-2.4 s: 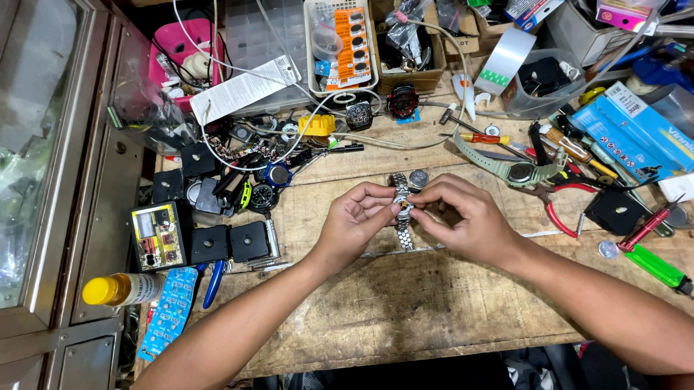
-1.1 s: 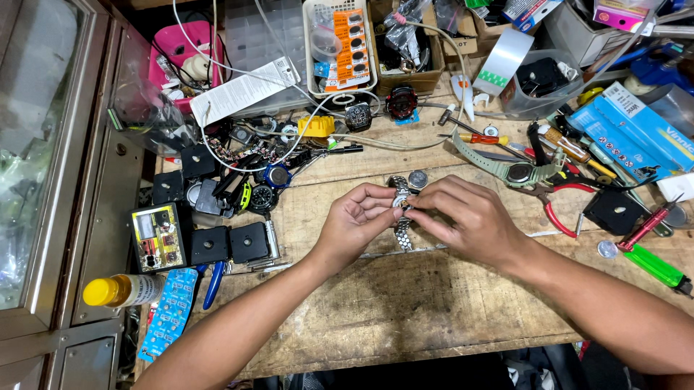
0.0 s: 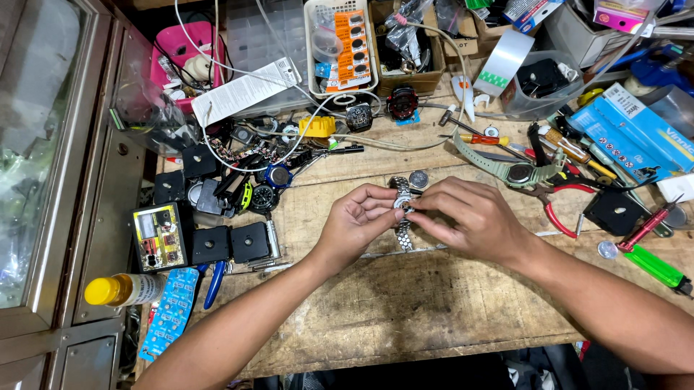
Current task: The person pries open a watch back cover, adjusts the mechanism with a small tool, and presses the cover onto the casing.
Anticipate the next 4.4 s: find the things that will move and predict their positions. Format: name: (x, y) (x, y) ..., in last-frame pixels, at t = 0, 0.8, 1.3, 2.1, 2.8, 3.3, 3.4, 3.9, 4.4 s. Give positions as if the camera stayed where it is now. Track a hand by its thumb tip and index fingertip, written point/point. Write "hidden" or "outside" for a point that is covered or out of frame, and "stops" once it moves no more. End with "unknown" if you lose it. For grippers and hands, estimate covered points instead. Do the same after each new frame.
left hand: (399, 214)/(396, 192) (397, 213)/(396, 192) (399, 213)/(397, 193) (399, 212)/(396, 192) (400, 215)/(394, 191) (400, 213)/(396, 194) (401, 213)/(395, 193) (406, 214)/(399, 197) (408, 215)/(402, 206)

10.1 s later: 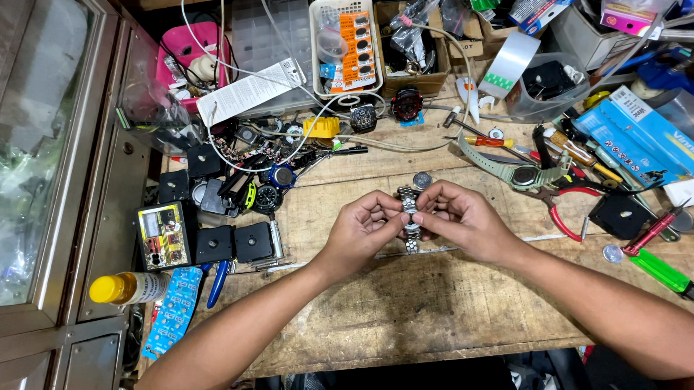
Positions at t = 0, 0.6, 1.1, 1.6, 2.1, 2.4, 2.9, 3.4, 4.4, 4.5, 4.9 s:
silver metal-link wristwatch: (411, 217) (408, 215) (409, 214) (410, 216) (411, 217) (411, 217) (411, 217) (411, 218) (380, 193) stops
left hand: (405, 220)/(406, 208) (401, 215)/(402, 213) (412, 218)/(409, 212) (408, 219)/(402, 224) (408, 221)/(405, 226) (406, 220)/(405, 227) (408, 220)/(405, 227) (407, 219)/(404, 228) (378, 194)/(383, 194) (378, 194)/(384, 190) (383, 195)/(386, 184)
right hand: (423, 220)/(416, 210) (421, 218)/(415, 206) (421, 218)/(417, 208) (423, 215)/(416, 208) (422, 217)/(417, 209) (423, 217)/(417, 209) (421, 218)/(417, 211) (423, 218)/(417, 212) (424, 205)/(421, 192) (425, 205)/(423, 195) (431, 205)/(432, 199)

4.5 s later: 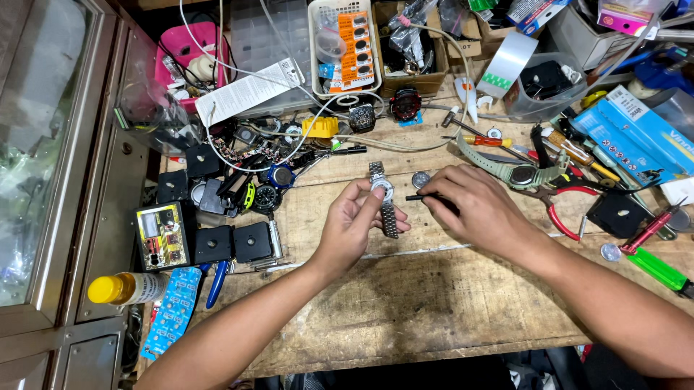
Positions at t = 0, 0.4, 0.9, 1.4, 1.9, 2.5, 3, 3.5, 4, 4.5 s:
silver metal-link wristwatch: (382, 190) (383, 187) (381, 191) (382, 192) (389, 194) (393, 190) (395, 191) (397, 191) (407, 197) (410, 202)
round metal watch back cover: (420, 180) (420, 180) (420, 180) (423, 183) (431, 187) (425, 185) (423, 198) (441, 184) (417, 197) (413, 201)
small thin black tool: (430, 198) (434, 201) (442, 207) (436, 195) (437, 202) (433, 213) (433, 213) (433, 213) hidden hidden
left hand: (379, 193)/(385, 189) (384, 194)/(386, 184) (384, 197)/(382, 188) (384, 197)/(382, 189) (391, 204)/(393, 193) (394, 207)/(394, 185) (395, 209)/(396, 185) (400, 212)/(401, 185) (408, 220)/(405, 189) (412, 222)/(411, 191)
right hand: (426, 204)/(424, 194) (431, 204)/(432, 198) (435, 211)/(439, 198) (429, 192)/(430, 189) (431, 196)/(431, 180) (435, 194)/(434, 188) (436, 208)/(434, 209) (442, 189)/(437, 165) (429, 198)/(430, 189) (427, 198)/(423, 196)

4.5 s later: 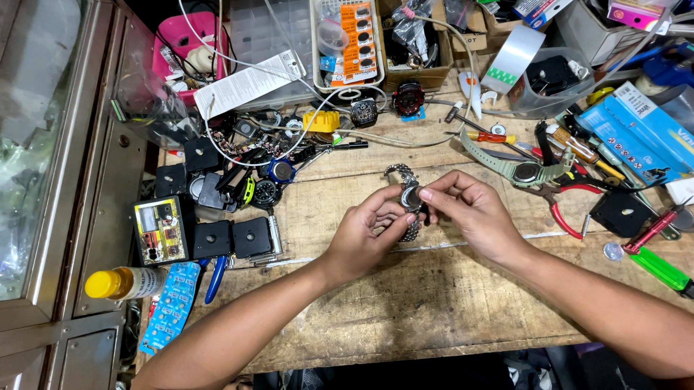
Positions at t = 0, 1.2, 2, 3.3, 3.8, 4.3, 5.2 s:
silver metal-link wristwatch: (411, 198) (409, 207) (408, 205) (415, 226) (415, 213) (415, 221) (426, 193)
left hand: (412, 219)/(412, 187) (406, 211)/(418, 201) (402, 211)/(407, 191) (407, 237)/(411, 233) (410, 226)/(410, 225) (407, 232)/(411, 234) (398, 203)/(387, 178)
right hand: (428, 195)/(424, 192) (422, 208)/(418, 194) (417, 215)/(416, 203) (424, 228)/(420, 231) (426, 221)/(419, 210) (429, 233)/(422, 225) (444, 193)/(433, 208)

